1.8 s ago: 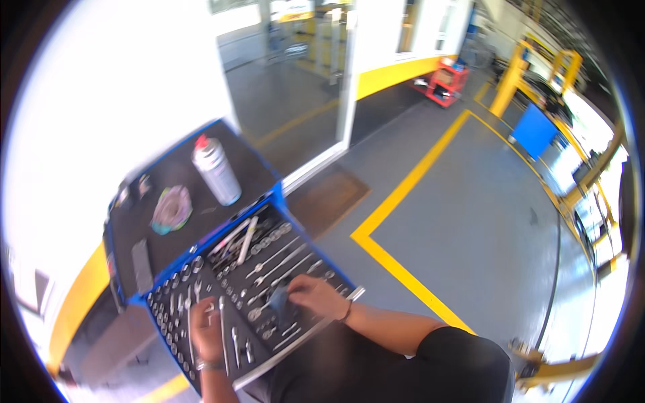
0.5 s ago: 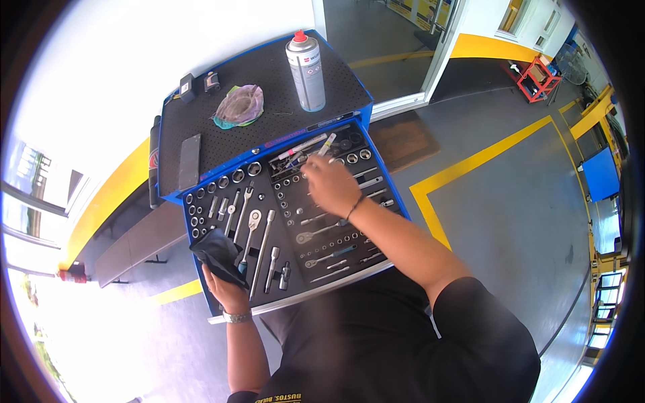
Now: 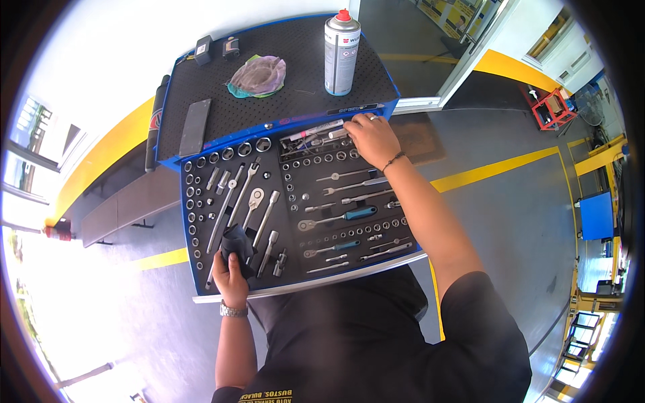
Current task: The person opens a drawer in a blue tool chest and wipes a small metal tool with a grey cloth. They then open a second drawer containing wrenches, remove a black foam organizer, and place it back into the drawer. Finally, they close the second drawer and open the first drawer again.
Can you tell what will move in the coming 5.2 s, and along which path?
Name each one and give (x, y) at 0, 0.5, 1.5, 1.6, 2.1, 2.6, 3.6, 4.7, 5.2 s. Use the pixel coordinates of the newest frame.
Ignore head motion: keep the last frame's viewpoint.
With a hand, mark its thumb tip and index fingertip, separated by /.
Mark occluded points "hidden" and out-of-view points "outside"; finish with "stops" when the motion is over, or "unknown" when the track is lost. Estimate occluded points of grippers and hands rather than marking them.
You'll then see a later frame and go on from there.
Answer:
grey cloth: (238, 247) (233, 244) (238, 240) (236, 241) (235, 241) (234, 242) (218, 245) (259, 250) (252, 248)
thin blue pen-like tool: (307, 142) (307, 142) (307, 142) (307, 142) (307, 142) (312, 179) (323, 263) stops
left hand: (230, 254)/(232, 248) (226, 248)/(230, 245) (233, 244)/(233, 240) (232, 246)/(233, 242) (230, 246)/(232, 241) (227, 246)/(231, 246) (219, 256)/(206, 245) (256, 259)/(248, 248) (252, 256)/(244, 246)
right hand: (354, 135)/(349, 128) (316, 151)/(318, 145) (331, 121)/(328, 119) (327, 125)/(325, 122) (328, 138)/(327, 127) (297, 138)/(298, 137) (335, 264)/(331, 258) (337, 139)/(334, 132) (333, 130)/(334, 127)

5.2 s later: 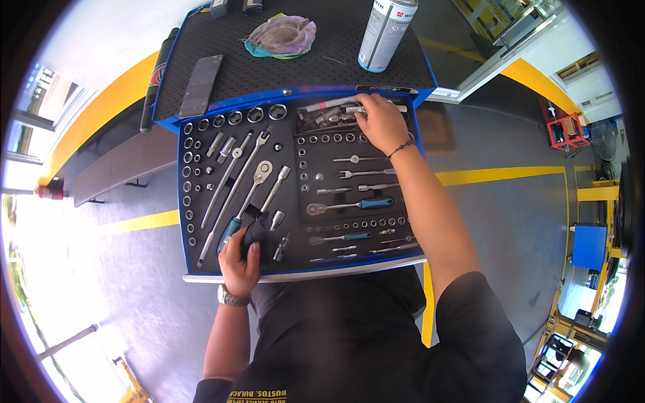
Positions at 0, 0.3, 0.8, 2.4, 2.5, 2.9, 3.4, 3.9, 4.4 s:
grey cloth: (255, 234) (257, 230) (254, 228) (255, 220) stops
bent metal pry tool: hidden hidden hidden (388, 173) (390, 177) (413, 252) (408, 290) (415, 237) (407, 241)
left hand: (255, 243)/(246, 230) (254, 240)/(245, 228) (253, 236)/(245, 226) (253, 230)/(242, 216) stops
right hand: (358, 113)/(361, 110) (357, 126)/(357, 123) (356, 119)/(357, 116) (434, 134)/(423, 138) (442, 140)/(431, 145) (476, 230)/(466, 214) (444, 272)/(444, 256) (459, 196)/(444, 185) (425, 229)/(421, 191)

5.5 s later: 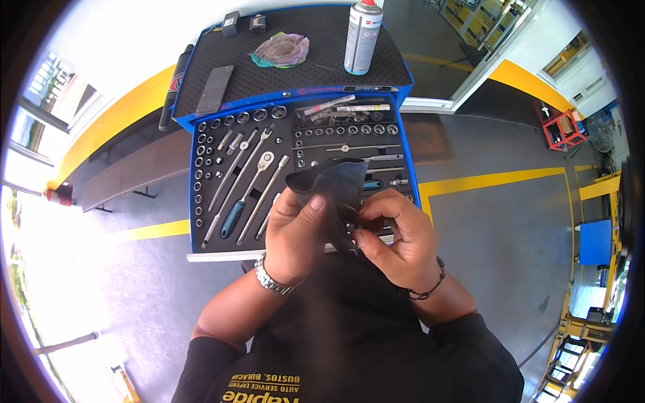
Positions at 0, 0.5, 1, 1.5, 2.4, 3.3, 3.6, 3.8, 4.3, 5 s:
grey cloth: (331, 193) (308, 192) (310, 189) (308, 203) (302, 205) (303, 200) (283, 198) (281, 200) (283, 211) (300, 226)
bent metal pry tool: (352, 226) (328, 205) (327, 181) (327, 161) (325, 175) (308, 207) (303, 216) (299, 212) (315, 210) (333, 205)
left hand: (313, 201)/(326, 179) (274, 194)/(312, 177) (263, 189)/(311, 171) (262, 204)/(305, 184) (337, 221)/(312, 176) (295, 199)/(292, 192) (275, 200)/(269, 193) (274, 204)/(268, 192) (273, 216)/(267, 177) (298, 234)/(293, 228)
right hand: (357, 233)/(363, 211) (353, 230)/(357, 222) (367, 236)/(356, 228) (386, 218)/(365, 215) (376, 213)/(357, 225) (325, 225)/(324, 224) (308, 235)/(307, 238) (317, 226)/(311, 231) (343, 222)/(330, 201) (363, 222)/(350, 194)

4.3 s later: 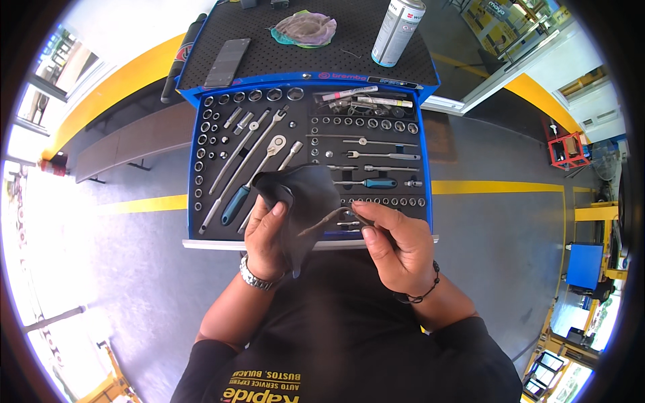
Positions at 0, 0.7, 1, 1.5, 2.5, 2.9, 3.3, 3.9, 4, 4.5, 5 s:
grey cloth: (299, 209) (323, 231) (311, 227) (319, 231) (334, 244) (338, 233) (321, 233) (338, 246) (335, 243) (299, 247) (316, 259)
bent metal pry tool: (338, 212) (362, 211) (349, 191) (347, 198) (380, 193) (371, 195) (342, 221) (351, 226) (356, 233) (355, 243) (382, 241)
left hand: (287, 212)/(284, 169) (321, 241)/(314, 232) (291, 208)/(289, 212) (295, 205)/(294, 212) (330, 230)/(335, 221) (339, 235)/(341, 217) (318, 231)/(317, 215) (323, 250)/(330, 230) (323, 248)/(328, 232) (279, 230)/(285, 222) (307, 257)/(307, 246)
right hand: (367, 228)/(356, 205) (390, 232)/(383, 203) (403, 268)/(399, 206) (391, 265)/(396, 216) (383, 203)/(360, 195) (382, 210)/(367, 195) (369, 236)/(363, 221) (378, 245)/(373, 228) (375, 248)/(375, 225) (383, 251)/(390, 198) (411, 219)/(415, 178)

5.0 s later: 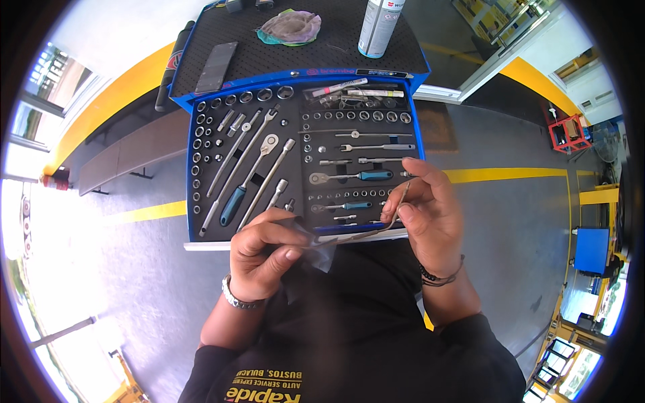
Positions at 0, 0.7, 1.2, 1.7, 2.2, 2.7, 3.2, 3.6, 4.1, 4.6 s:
grey cloth: (307, 254) (316, 231) (315, 235) (307, 232) (326, 246) (348, 238) (303, 205) (297, 197) (324, 207) (318, 209)
bent metal pry tool: (373, 232) (355, 208) (350, 210) (349, 213) (370, 213) (388, 232) (401, 198) (361, 190) (365, 198) (371, 207)
left hand: (298, 252)/(298, 241) (301, 214)/(311, 212) (299, 217)/(308, 217) (278, 207)/(289, 202) (298, 241)/(310, 237) (323, 248)/(334, 215) (254, 187)/(282, 167) (243, 176)/(291, 156) (315, 220)/(316, 198) (301, 202)/(301, 176)
right hand: (401, 208)/(403, 166) (392, 214)/(399, 200) (364, 211)/(360, 210) (362, 213)/(355, 219) (388, 207)/(375, 209) (420, 190)/(397, 190) (396, 208)/(364, 199) (363, 211)/(346, 219) (341, 229)/(334, 228) (401, 215)/(397, 201)

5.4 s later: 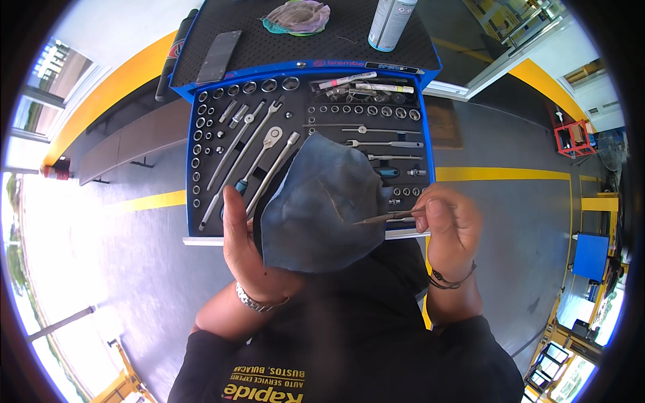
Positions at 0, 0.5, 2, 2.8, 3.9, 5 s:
grey cloth: (321, 207) (337, 214) (273, 202) (327, 190) (330, 197) (316, 190)
bent metal pry tool: (363, 221) (372, 222) (300, 200) (341, 197) hidden hidden
left hand: (231, 184)/(305, 149) (305, 202)/(316, 179) (249, 189)/(252, 183) (314, 180)/(310, 166) (227, 50)/(212, 33) (322, 191)/(328, 170)
right hand: (431, 202)/(419, 208) (394, 218)/(402, 219) (369, 128)/(367, 121) (362, 190)/(347, 196) (343, 187)/(329, 193) (369, 192)/(353, 194)

